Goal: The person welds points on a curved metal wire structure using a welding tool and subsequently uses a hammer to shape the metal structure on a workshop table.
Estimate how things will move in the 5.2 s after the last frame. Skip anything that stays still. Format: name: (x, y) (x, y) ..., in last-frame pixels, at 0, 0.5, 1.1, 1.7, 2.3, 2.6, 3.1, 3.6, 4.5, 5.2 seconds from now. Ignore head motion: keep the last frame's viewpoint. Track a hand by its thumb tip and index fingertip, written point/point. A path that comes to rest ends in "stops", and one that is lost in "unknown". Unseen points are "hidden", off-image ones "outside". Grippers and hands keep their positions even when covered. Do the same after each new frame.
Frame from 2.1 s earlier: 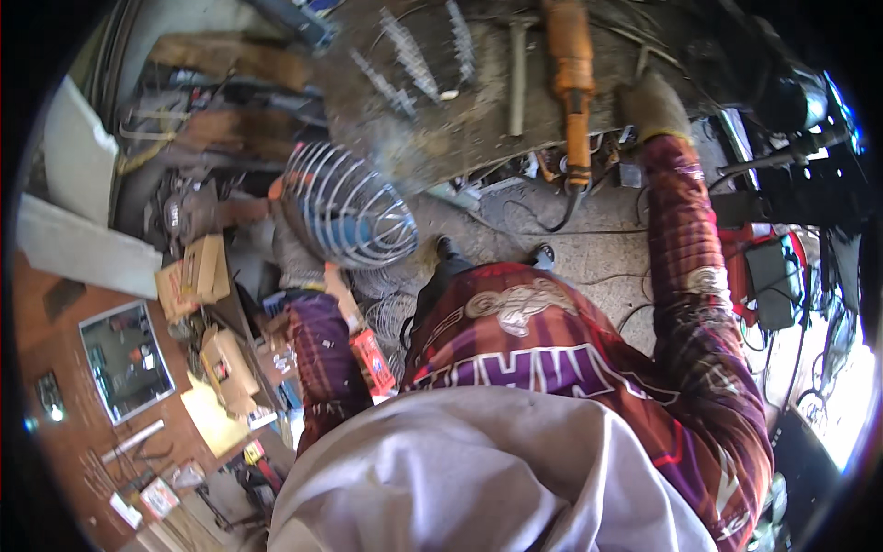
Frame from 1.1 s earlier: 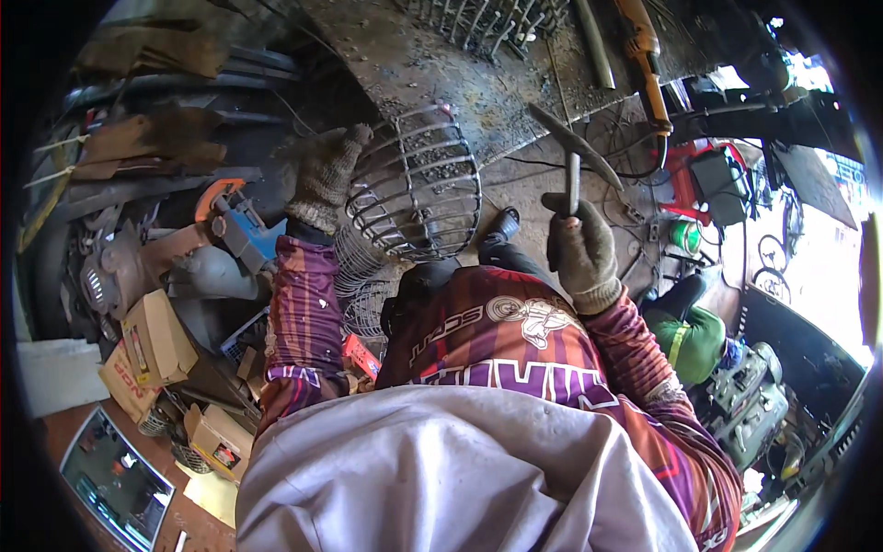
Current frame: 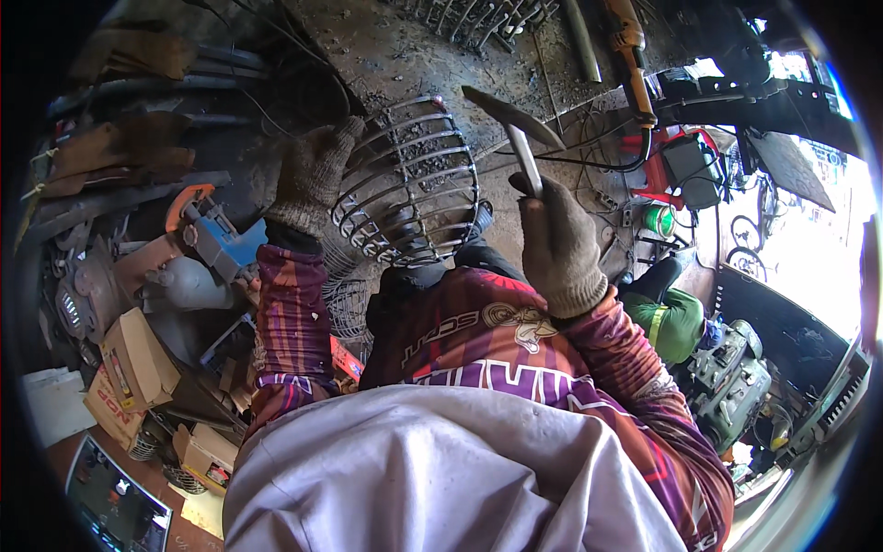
curved metal wire cage: (407, 182) (409, 182) (410, 181) (422, 182) (428, 181) stops
pointed metal chipping hammer: (519, 141) (506, 132) (526, 144) (522, 135) (529, 146) (518, 149) (519, 150) (586, 116) (547, 123) (508, 126)
left hand: (354, 131)/(355, 126) (355, 129)/(359, 129) (357, 127)/(359, 130) (359, 131)/(353, 163) (358, 142)/(358, 142) (356, 146)/(357, 154) (358, 146)/(358, 168) (361, 150)/(364, 158) stops
right hand: (528, 202)/(519, 185) (523, 197)/(516, 181) (528, 201)/(520, 187) (521, 204)/(511, 195) (513, 200)/(512, 189) (512, 201)/(514, 186) (517, 196)/(513, 181) (561, 189)/(543, 170) (537, 198)/(547, 158) (535, 200)/(543, 163)

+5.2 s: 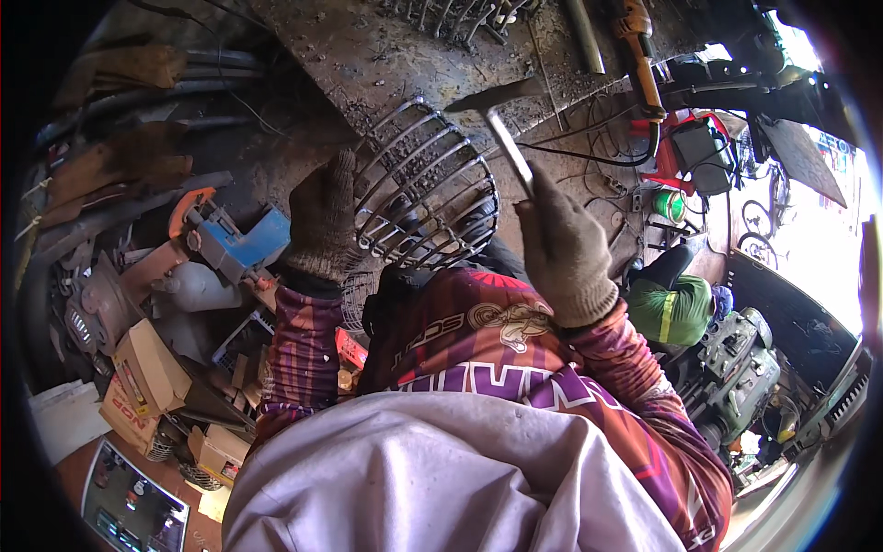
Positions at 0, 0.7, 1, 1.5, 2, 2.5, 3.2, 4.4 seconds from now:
pointed metal chipping hammer: (498, 127) (525, 137) (523, 127) (545, 110) (506, 96) (486, 102) (491, 110) (584, 174)
left hand: (346, 156)/(352, 166) (340, 160)/(351, 171) (336, 157)/(347, 164) (337, 158)/(348, 164) (344, 156)/(352, 169) (351, 161)/(355, 172) (344, 153)/(356, 169) (362, 187)/(359, 194)
right hand: (529, 206)/(537, 166) (529, 215)/(536, 173) (530, 209)/(538, 167) (551, 190)/(556, 149) (520, 184)/(531, 136) (516, 185)/(524, 138) (510, 189)/(517, 142) (577, 227)/(562, 212)

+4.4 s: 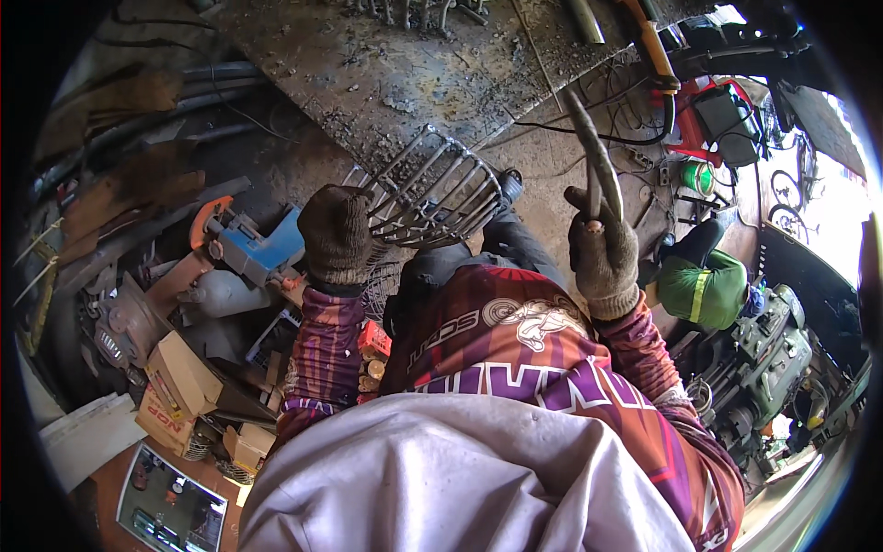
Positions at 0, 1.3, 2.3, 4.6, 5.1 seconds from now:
curved metal wire cage: (425, 190) (444, 197) (442, 188) (453, 184) (455, 185)
pointed metal chipping hammer: (593, 159) (518, 145) (509, 122) (574, 149) (562, 150)
left hand: (360, 192)/(359, 198) (361, 184)/(376, 191) (366, 180)/(379, 181) stops
right hand: (589, 219)/(573, 201) (522, 233)/(496, 218) (510, 217)/(483, 211) (550, 235)/(523, 226) (544, 229)/(514, 225)

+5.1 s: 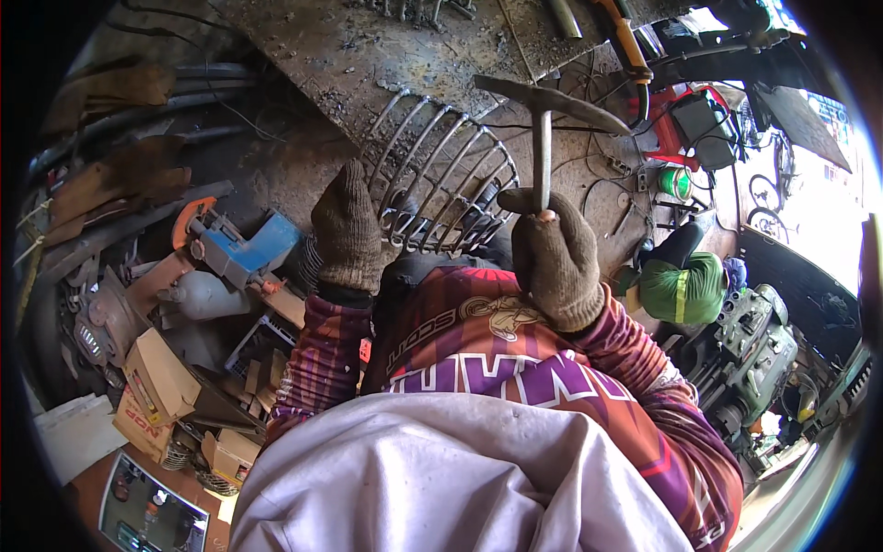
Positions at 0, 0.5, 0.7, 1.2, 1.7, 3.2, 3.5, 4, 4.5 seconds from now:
curved metal wire cage: (439, 174) (439, 173) (438, 171) (436, 169) (422, 159) (411, 158) (410, 158) (413, 163) (420, 166)
pointed metal chipping hammer: (542, 130) (523, 127) (499, 127) (515, 119) (545, 129) (532, 133) (530, 132) (511, 134) (509, 159)
left hand: (352, 166)/(362, 167) (359, 169)/(364, 166) (353, 163)/(363, 161) (350, 168)/(355, 164) (353, 168)/(339, 173) (343, 166)/(335, 165) (339, 166)/(332, 167) (340, 163)/(334, 172) (347, 155)/(337, 164)
right hand: (528, 204)/(498, 203) (529, 206)/(499, 208) (519, 204)/(492, 206) (534, 194)/(501, 193) (569, 182)/(548, 168) (548, 187)/(534, 169) (549, 189)/(537, 168) (547, 190)/(536, 166) (535, 206)/(536, 170)

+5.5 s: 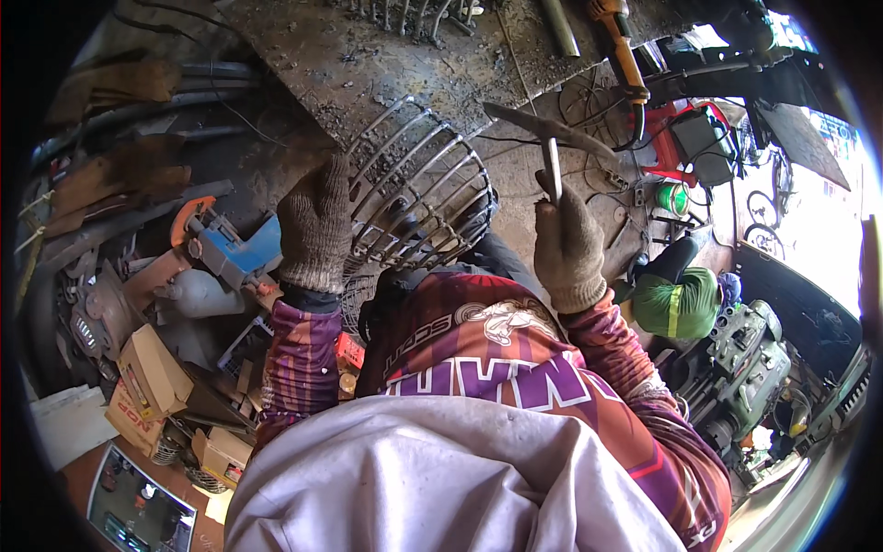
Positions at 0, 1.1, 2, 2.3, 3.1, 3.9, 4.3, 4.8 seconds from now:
curved metal wire cage: (417, 184) (405, 177) (406, 177) (399, 177) (401, 176) (401, 177) (402, 176) (368, 181)
pointed metal chipping hammer: (549, 148) (486, 137) (550, 154) (508, 159) (536, 161) (525, 155) (502, 145) (586, 156)
left hand: (342, 171)/(337, 169) (315, 165)/(317, 168) (315, 163)/(323, 167) (312, 165)/(319, 162) (314, 168)/(318, 166) (310, 170)/(315, 163) (309, 169)/(320, 163) (283, 209)/(282, 205)
right hand: (543, 206)/(544, 178) (514, 199)/(515, 162) (548, 211)/(546, 178) (528, 215)/(528, 184) (530, 217)/(532, 181) (522, 212)/(528, 178) (526, 209)/(527, 179) (566, 215)/(558, 191)

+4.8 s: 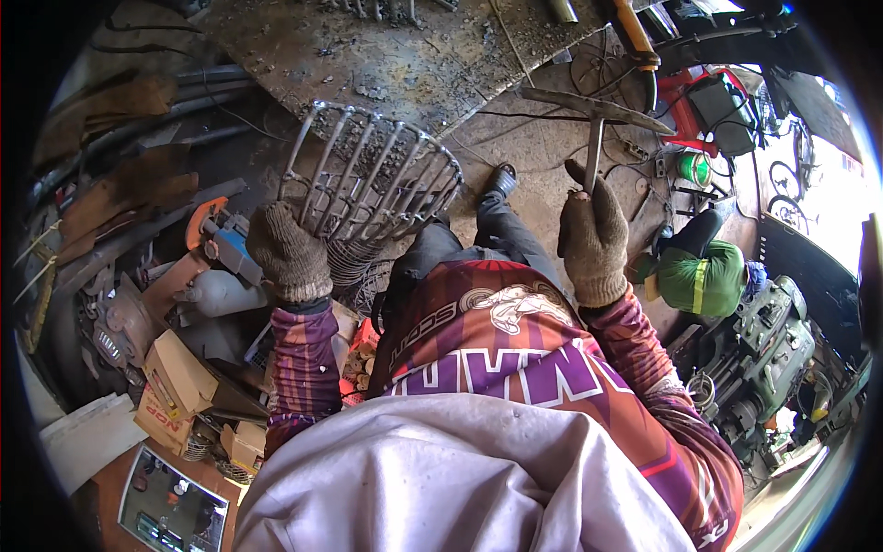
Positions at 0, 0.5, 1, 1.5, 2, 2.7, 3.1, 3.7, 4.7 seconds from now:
curved metal wire cage: (368, 171) (366, 168) (386, 168) (392, 165) (391, 164) (395, 161) (383, 165) (362, 171) (374, 164)
pointed metal chipping hammer: (596, 130) (581, 131) (522, 159) (510, 162) (514, 154) (491, 139) (562, 140) (573, 135) (497, 160)
left hand: (282, 209)/(283, 204) (283, 204)/(279, 206) (287, 182)/(306, 164) (294, 180)/(308, 165) (298, 175)/(316, 163) (295, 173)/(311, 160) (291, 193)/(299, 168) (292, 206)/(270, 202) (292, 184)/(299, 172)
right hand: (578, 195)/(568, 169) (566, 198)/(557, 173) (530, 211)/(527, 171) (523, 206)/(522, 169) (528, 203)/(527, 163) (531, 194)/(535, 158) (556, 199)/(550, 168) (561, 195)/(554, 171) (525, 212)/(518, 181)

